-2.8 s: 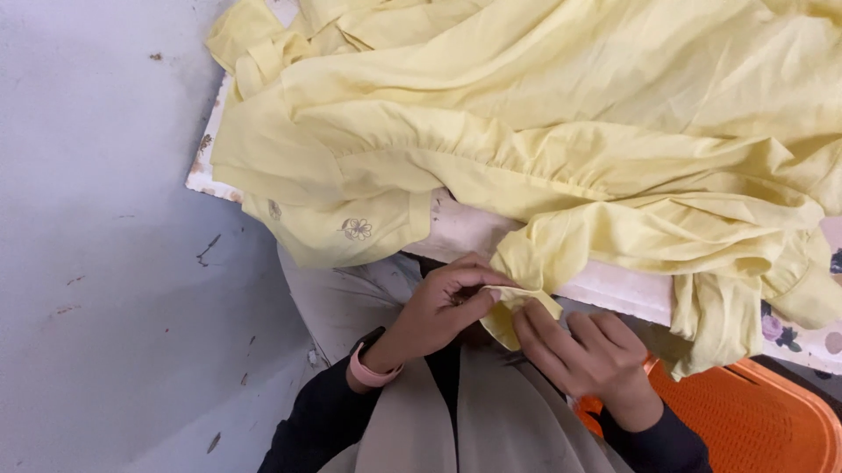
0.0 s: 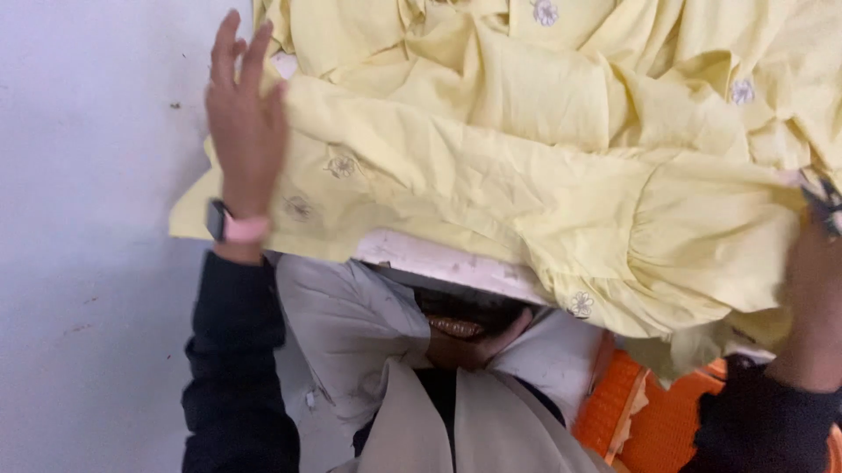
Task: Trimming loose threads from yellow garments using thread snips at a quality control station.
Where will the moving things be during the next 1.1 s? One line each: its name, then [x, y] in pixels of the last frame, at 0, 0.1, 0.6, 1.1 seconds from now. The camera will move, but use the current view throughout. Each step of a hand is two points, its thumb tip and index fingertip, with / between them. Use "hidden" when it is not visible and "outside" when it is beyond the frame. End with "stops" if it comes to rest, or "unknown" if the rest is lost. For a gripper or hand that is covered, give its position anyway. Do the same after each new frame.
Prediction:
yellow dress with embroidered flowers: [513, 210] [510, 205] [492, 190] [482, 184]
teal-handled thread snips: [824, 201] [795, 217] [504, 256] [530, 239]
left hand: [281, 72]/[267, 26] [322, 118]/[302, 91] [476, 234]/[478, 227] [483, 231]/[470, 219]
right hand: [812, 209]/[791, 238] [761, 219]/[801, 188] [489, 266]/[501, 229] [514, 243]/[533, 224]

